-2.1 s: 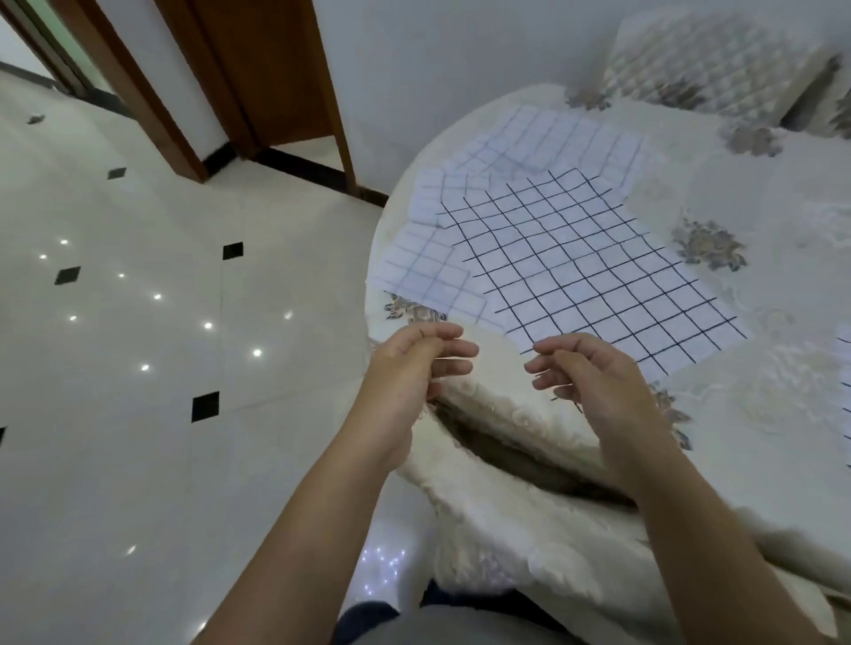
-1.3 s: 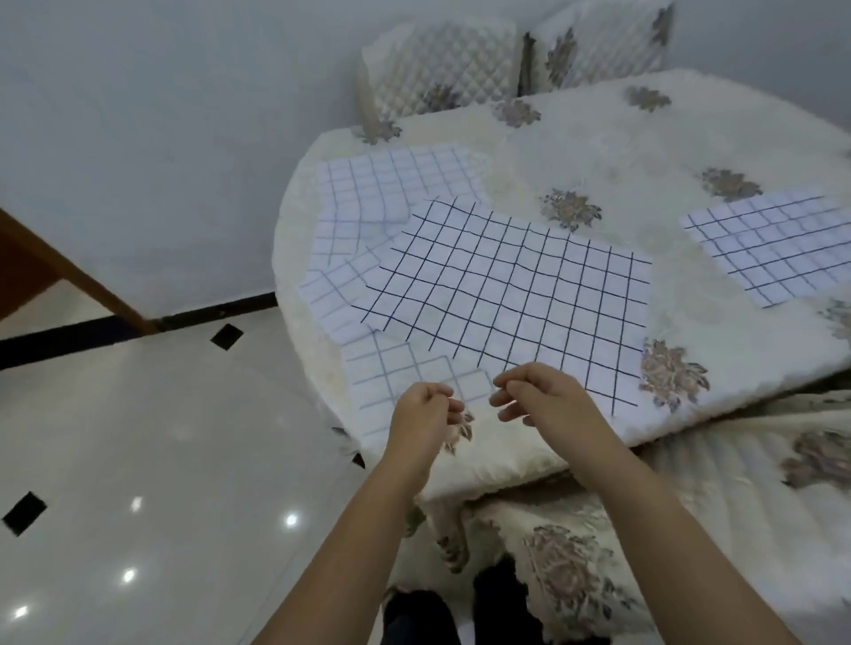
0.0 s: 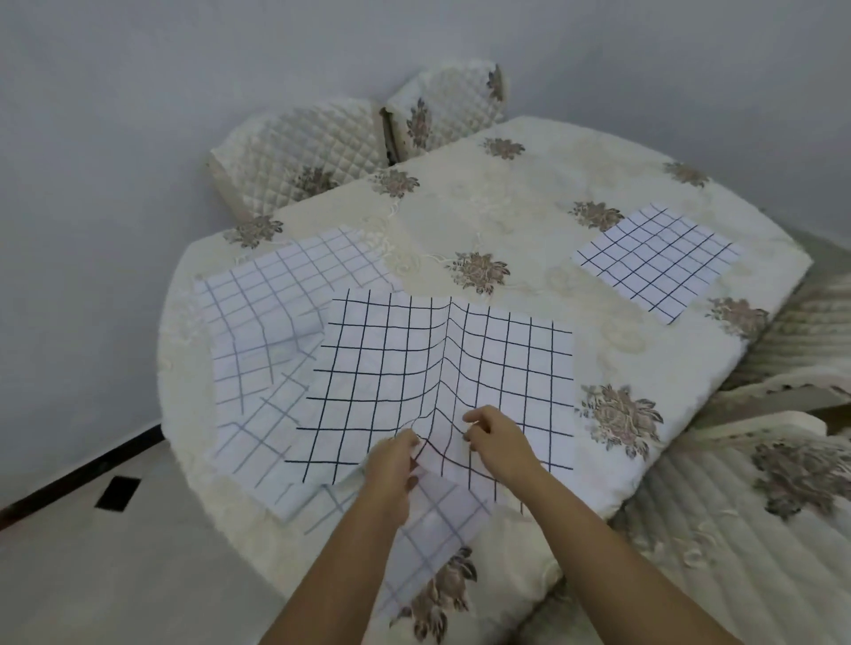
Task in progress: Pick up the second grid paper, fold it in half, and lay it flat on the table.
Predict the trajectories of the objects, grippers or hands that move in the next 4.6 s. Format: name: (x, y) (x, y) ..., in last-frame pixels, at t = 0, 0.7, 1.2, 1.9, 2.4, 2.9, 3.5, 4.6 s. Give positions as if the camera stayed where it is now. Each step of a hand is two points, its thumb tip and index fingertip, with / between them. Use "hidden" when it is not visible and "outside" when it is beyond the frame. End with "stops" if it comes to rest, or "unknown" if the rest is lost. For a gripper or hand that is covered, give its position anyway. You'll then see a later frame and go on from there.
white paper with black grid: (439, 388) (349, 434) (356, 444) (397, 345) (438, 375) (433, 431) (432, 427) (757, 563)
left hand: (412, 442)/(416, 447) (233, 464)/(232, 473) (218, 482)/(215, 469) (235, 306)/(241, 302) (305, 427)/(308, 421) (303, 489)/(303, 485) (409, 541)/(434, 486) outside
right hand: (473, 424)/(460, 416) (410, 377)/(419, 354) (429, 376)/(433, 373) (527, 251)/(515, 237) (579, 388)/(574, 382) (554, 472)/(551, 470) (560, 453)/(560, 450) outside

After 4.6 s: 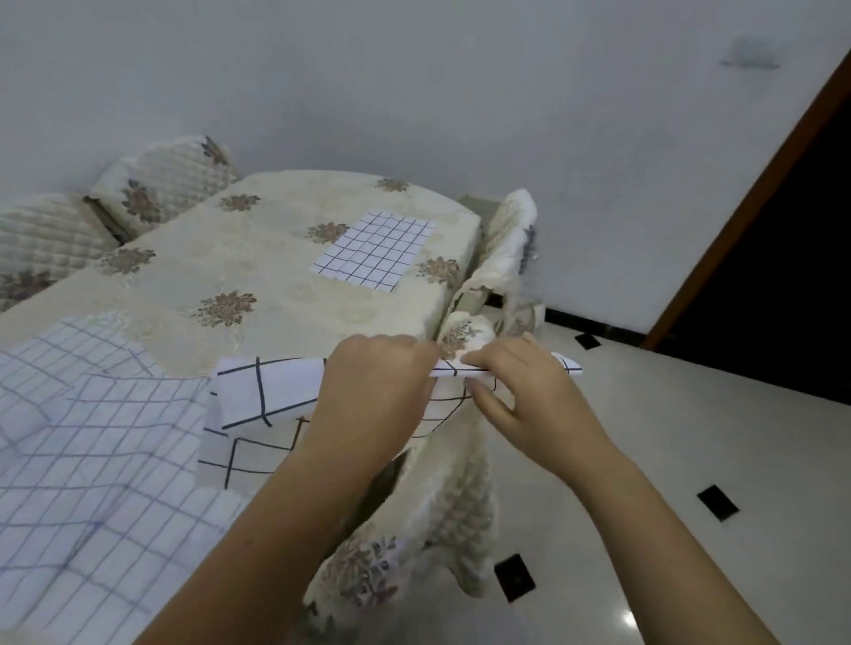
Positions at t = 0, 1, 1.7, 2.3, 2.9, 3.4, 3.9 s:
white paper with black grid: (399, 412) (658, 245) (658, 156) (525, 121) (425, 115) (359, 115) (311, 128)
left hand: (412, 380)/(405, 390) (626, 198)/(634, 202) (643, 135)/(638, 143) (511, 104)/(510, 106) (402, 98)/(401, 103) (338, 105)/(335, 105) (298, 125)/(297, 123)
right hand: (464, 376)/(460, 365) (686, 191)/(678, 204) (669, 126)/(664, 136) (524, 101)/(525, 104) (409, 94)/(408, 97) (343, 97)/(341, 101) (302, 112)/(301, 117)

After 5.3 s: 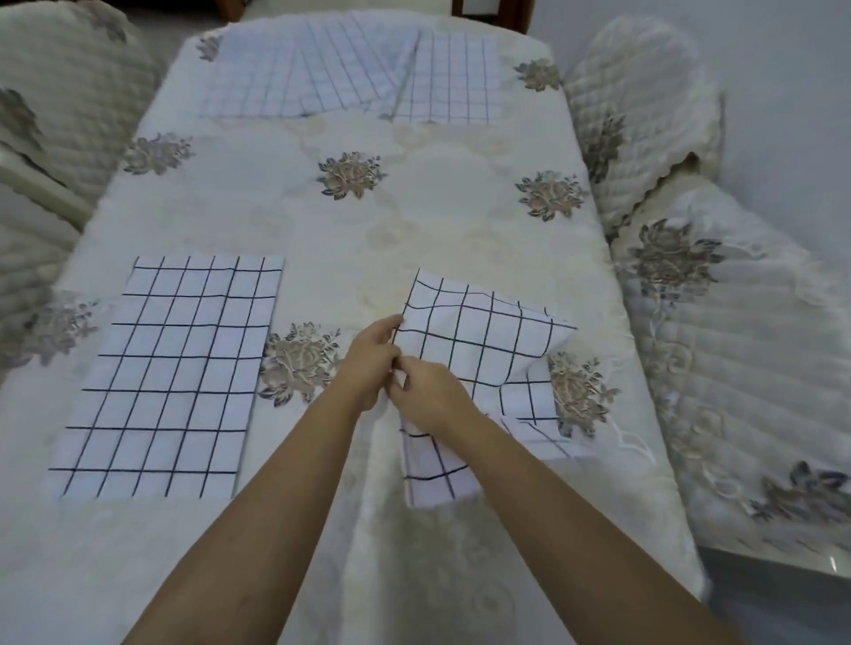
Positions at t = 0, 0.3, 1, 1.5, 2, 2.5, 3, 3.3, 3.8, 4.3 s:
white paper with black grid: (481, 379) (454, 385) (462, 384) (479, 369) stops
left hand: (391, 355)/(403, 316) (383, 347)/(381, 304) (375, 373)/(369, 394) (384, 375)/(370, 354) (395, 397)/(401, 385) (425, 433)/(414, 394) (441, 439)/(413, 401) (426, 441)/(412, 403) (400, 426)/(400, 396) (420, 377)/(402, 339)
right hand: (389, 371)/(392, 372) (447, 364)/(447, 352) (536, 375)/(541, 386) (552, 372)/(557, 377) (552, 371)/(559, 362) (440, 433)/(444, 405) (458, 429)/(466, 391) (440, 437)/(444, 401) (516, 400)/(527, 379) (506, 380)/(511, 351)

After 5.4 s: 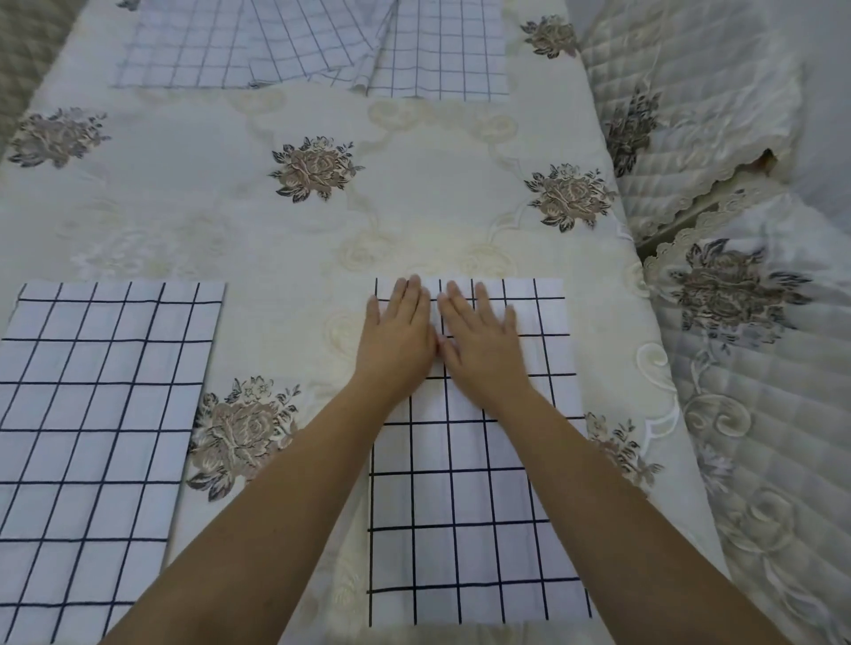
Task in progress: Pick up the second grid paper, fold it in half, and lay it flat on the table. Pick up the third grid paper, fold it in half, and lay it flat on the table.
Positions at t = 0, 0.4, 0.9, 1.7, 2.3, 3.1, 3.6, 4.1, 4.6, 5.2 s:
left hand: (424, 318)/(416, 275) (369, 306)/(357, 266) (445, 433)/(431, 393) (442, 540)/(426, 485) outside/(346, 531) outside/(246, 632) outside unknown
right hand: (446, 332)/(446, 289) (537, 309)/(552, 273) (460, 420)/(461, 380) (498, 526)/(505, 471) (585, 635)/(633, 517) (573, 575)/(557, 547) outside unknown

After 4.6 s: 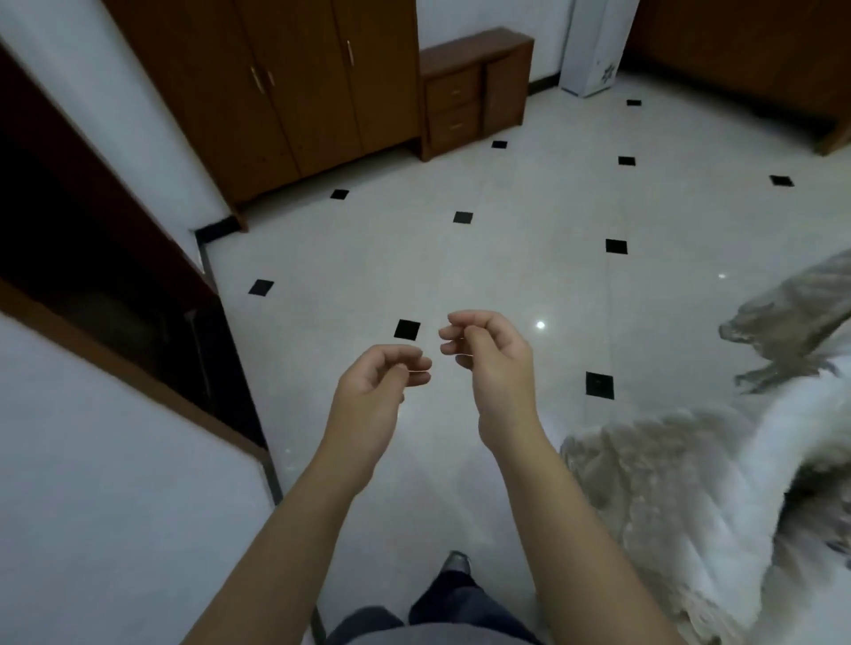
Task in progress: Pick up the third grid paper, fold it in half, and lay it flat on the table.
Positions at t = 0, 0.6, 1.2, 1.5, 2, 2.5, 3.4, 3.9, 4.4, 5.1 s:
left hand: (399, 361)/(427, 349) (428, 168)/(443, 161) (626, 97)/(641, 92) (746, 72)/(764, 67) outside outside outside outside outside outside
right hand: (468, 329)/(447, 318) (505, 169)/(491, 153) (682, 114)/(675, 98) (808, 90)/(802, 71) outside outside outside outside outside outside

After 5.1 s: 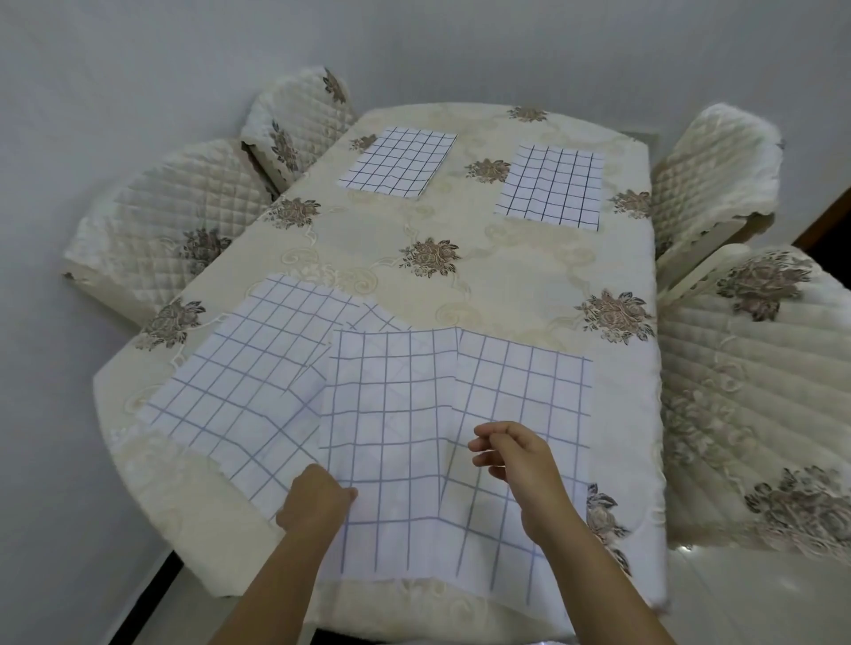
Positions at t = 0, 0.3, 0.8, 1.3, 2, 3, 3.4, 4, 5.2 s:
white paper with black grid: (449, 446) (450, 446) (470, 445) (498, 458) (502, 459) (505, 442) (504, 409) (512, 370) (515, 369)
left hand: (354, 488)/(333, 496) (346, 480)/(345, 487) (450, 439)/(448, 448) (543, 478)/(548, 470) (446, 474)/(447, 444) (427, 418)/(423, 425) (436, 385)/(429, 395) (450, 355)/(447, 361) (478, 393)/(479, 373)
right hand: (496, 438)/(474, 433) (501, 438)/(478, 431) (532, 456)/(514, 450) (591, 444)/(578, 448) (531, 474)/(535, 444) (524, 453)/(545, 425) (524, 422)/(545, 400) (526, 386)/(544, 371) (497, 409)/(503, 388)

